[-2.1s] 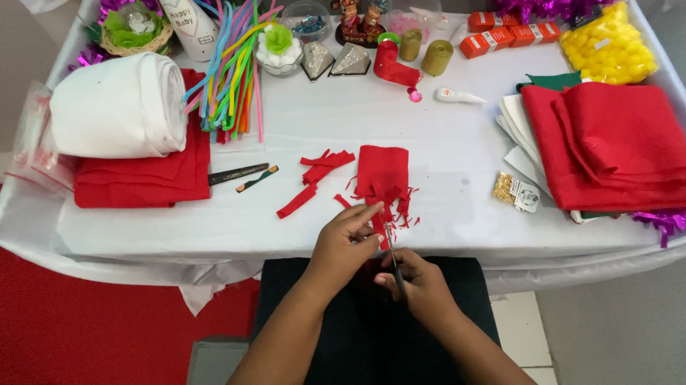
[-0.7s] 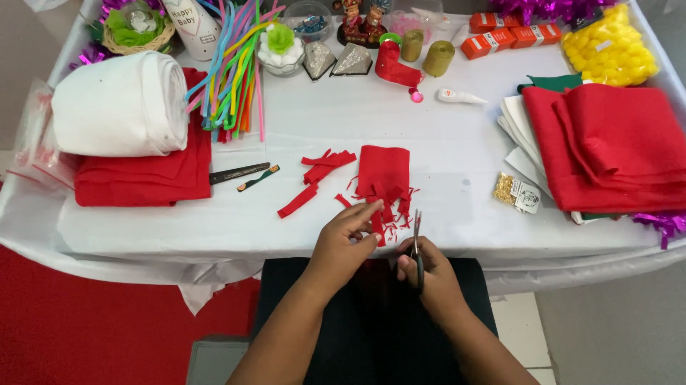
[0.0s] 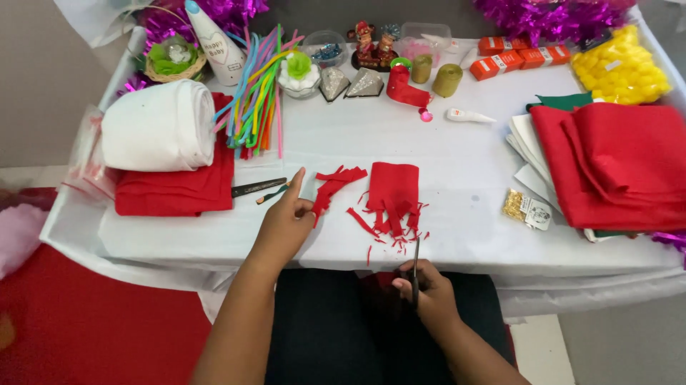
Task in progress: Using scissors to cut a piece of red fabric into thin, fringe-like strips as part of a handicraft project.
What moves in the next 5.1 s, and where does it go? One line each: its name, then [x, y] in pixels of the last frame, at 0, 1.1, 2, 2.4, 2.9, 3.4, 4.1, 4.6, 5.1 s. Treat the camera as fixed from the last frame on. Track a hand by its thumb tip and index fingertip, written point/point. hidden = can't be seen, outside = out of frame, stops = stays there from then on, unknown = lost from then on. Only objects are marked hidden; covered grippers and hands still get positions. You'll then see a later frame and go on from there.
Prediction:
black-handled scissors: [415, 274] [454, 246] [410, 280] [409, 278] [408, 277] [409, 279] [410, 267] [411, 276] [414, 276]
thin red fabric strip: [317, 212] [406, 245] [390, 228] [391, 229] [391, 229] [388, 229] [388, 230] [395, 234] [400, 237]
left hand: [308, 216]/[302, 168] [406, 245]/[406, 229] [392, 243]/[390, 217] [393, 246]/[391, 219] [394, 247]/[390, 218] [392, 246]/[388, 217] [390, 247]/[387, 217] [398, 255]/[397, 220] [403, 258]/[400, 224]
right hand: [394, 282]/[400, 272] [414, 252]/[434, 241] [387, 292]/[399, 285] [386, 290]/[400, 286] [384, 289]/[400, 288] [386, 289]/[398, 286] [389, 281]/[400, 279] stops

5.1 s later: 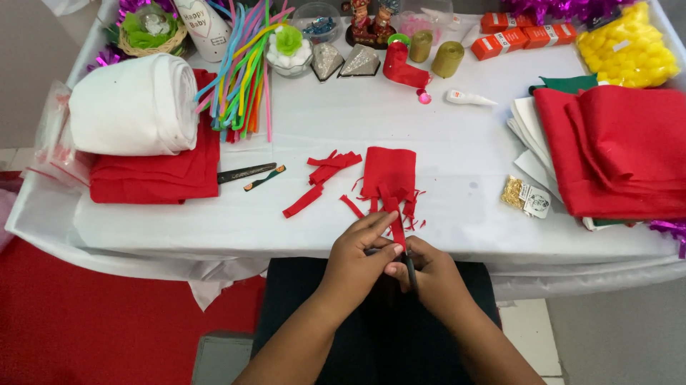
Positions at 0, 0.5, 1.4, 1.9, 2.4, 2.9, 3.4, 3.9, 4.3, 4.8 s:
black-handled scissors: [409, 265] [410, 266] [409, 266] [425, 245] [448, 223] [407, 267] [406, 265] [404, 264] [405, 257] [463, 217]
thin red fabric strip: [396, 225] [395, 225] [394, 226] [390, 221] [395, 226] [388, 224] [390, 224] [389, 225] [389, 224] [328, 201]
left hand: [399, 247]/[396, 211] [398, 247]/[397, 211] [397, 248]/[396, 213] [391, 246]/[389, 203] [394, 250]/[395, 207] [388, 246]/[386, 206] [390, 248]/[388, 206] [391, 247]/[387, 208] [391, 247]/[388, 206] [317, 224]/[313, 176]
right hand: [385, 266]/[395, 264] [385, 265]/[403, 269] [384, 266]/[396, 268] [389, 253]/[402, 234] [412, 231]/[435, 213] [383, 277]/[395, 273] [382, 274]/[394, 269] [379, 274]/[392, 270] [381, 270]/[394, 269] [435, 218]/[447, 216]

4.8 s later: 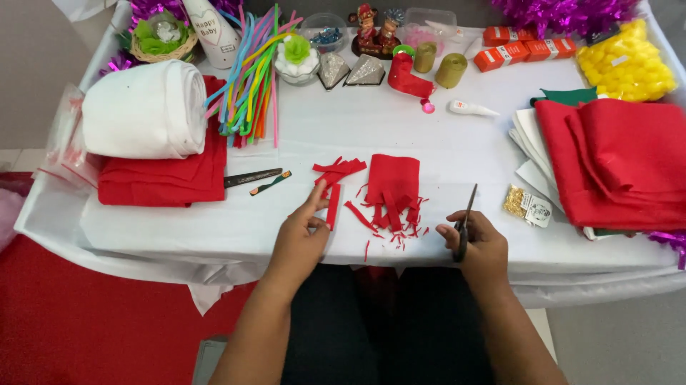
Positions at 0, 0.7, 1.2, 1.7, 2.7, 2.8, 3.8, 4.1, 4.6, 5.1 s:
black-handled scissors: [465, 225] [459, 226] [458, 226] [457, 227] [456, 227] [456, 226] [456, 226] [456, 227] [456, 226] [424, 274]
thin red fabric strip: [333, 206] [308, 210] [308, 210] [308, 209] [307, 208] [308, 208] [307, 206] [304, 206] [332, 224] [378, 236]
left hand: [322, 229]/[318, 182] [286, 210]/[282, 172] [290, 208]/[281, 171] [287, 212]/[281, 183] [306, 216]/[302, 187] [304, 216]/[301, 188] [285, 216]/[294, 209] [285, 208]/[289, 199] [328, 206]/[325, 182] [380, 241]/[384, 214]
right hand: [437, 225]/[449, 223] [434, 228]/[442, 225] [433, 226]/[443, 225] [431, 229]/[441, 226] [430, 229]/[441, 226] [430, 228]/[441, 226] [431, 228]/[440, 226] [430, 230]/[440, 225] [430, 230]/[440, 225] [410, 299]/[414, 278]

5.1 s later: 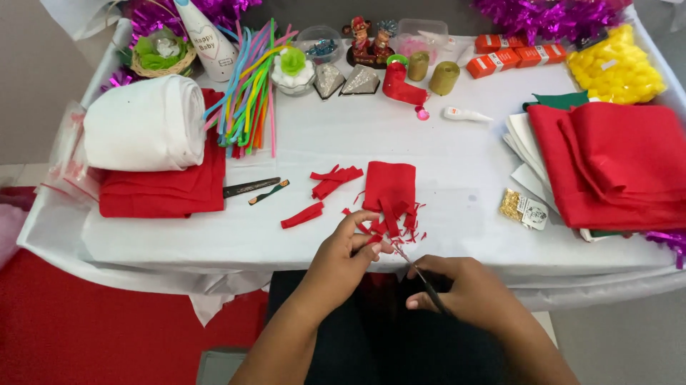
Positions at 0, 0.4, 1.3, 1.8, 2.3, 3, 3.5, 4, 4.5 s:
black-handled scissors: [422, 279] [419, 285] [420, 282] [431, 275] [474, 228] [474, 231] [473, 231] [457, 248] [418, 279]
thin red fabric strip: [375, 242] [385, 256] [387, 259] [363, 262] [299, 209] [302, 214] stops
thin red fabric strip: hidden hidden hidden hidden hidden hidden [365, 203] [374, 208] [392, 226]
left hand: [377, 247]/[380, 220] [389, 260]/[392, 216] [391, 264]/[398, 222] [378, 245]/[384, 223] [298, 199]/[302, 194] [392, 212]/[381, 209] [375, 212]/[367, 204] [385, 230]/[377, 193] [393, 241]/[396, 204]
right hand: [408, 305]/[412, 283] [405, 312]/[408, 290] [404, 307]/[409, 289] [409, 291]/[417, 276] [455, 230]/[453, 224] [455, 234]/[453, 226] [452, 236]/[451, 228] [435, 258]/[439, 246] [394, 288]/[407, 284]

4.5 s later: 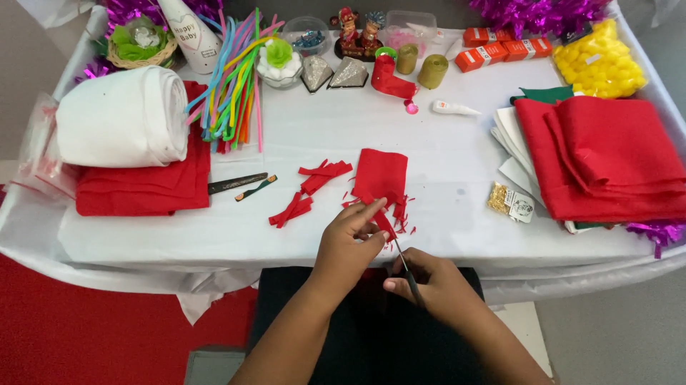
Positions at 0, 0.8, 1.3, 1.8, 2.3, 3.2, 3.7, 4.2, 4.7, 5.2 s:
black-handled scissors: [408, 274] [408, 275] [406, 276] [406, 275] [408, 275] [408, 272] [453, 244] [450, 245] [442, 248] [435, 251]
thin red fabric strip: [382, 221] [382, 224] [382, 223] [383, 223] [387, 227] [388, 227] [391, 234] [404, 260] [396, 234] [388, 224]
left hand: [383, 237]/[385, 199] [384, 238]/[388, 201] [388, 240]/[387, 201] [388, 239]/[387, 200] [392, 244]/[392, 203] [393, 244]/[394, 204] [393, 248]/[377, 187] [394, 267]/[402, 212] [387, 228]/[379, 197] [391, 235]/[396, 211]
right hand: [385, 284]/[397, 279] [385, 284]/[397, 281] [383, 285]/[396, 282] [383, 284]/[395, 279] [384, 282]/[396, 278] [383, 279]/[393, 274] [418, 251]/[436, 232] [417, 251]/[439, 229] [409, 253]/[430, 233] [402, 259]/[421, 239]

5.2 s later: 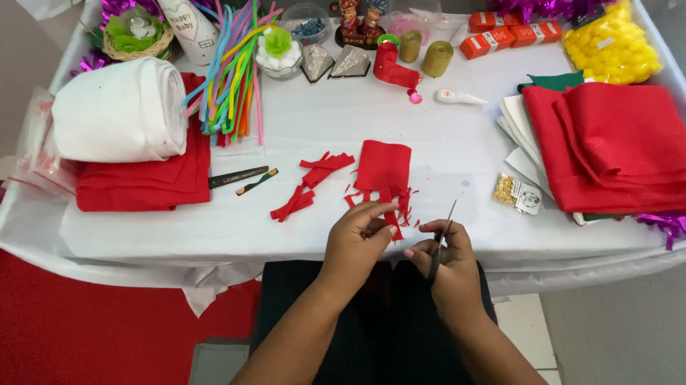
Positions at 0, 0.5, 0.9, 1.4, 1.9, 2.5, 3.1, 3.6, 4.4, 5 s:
black-handled scissors: [439, 244] [417, 258] [405, 272] [405, 269] [412, 258] [419, 252] [421, 257] [421, 258] [454, 212] [453, 211]
thin red fabric strip: [391, 217] [383, 216] [382, 214] [385, 215] [385, 216] [406, 224] [409, 226] [408, 227] [411, 237] [410, 242]
left hand: [394, 228]/[399, 203] [380, 221]/[386, 200] [384, 227]/[384, 195] [386, 231]/[385, 195] [386, 232]/[384, 193] [404, 249]/[403, 202] [409, 253]/[407, 210] [409, 254]/[410, 217] [405, 261]/[402, 196] [402, 264]/[400, 199]
right hand: [406, 252]/[425, 232] [391, 265]/[399, 252] [380, 280]/[392, 273] [380, 276]/[395, 274] [389, 266]/[400, 260] [397, 254]/[406, 259] [397, 250]/[400, 247] [397, 253]/[398, 250] [417, 221]/[436, 209] [412, 224]/[432, 205]

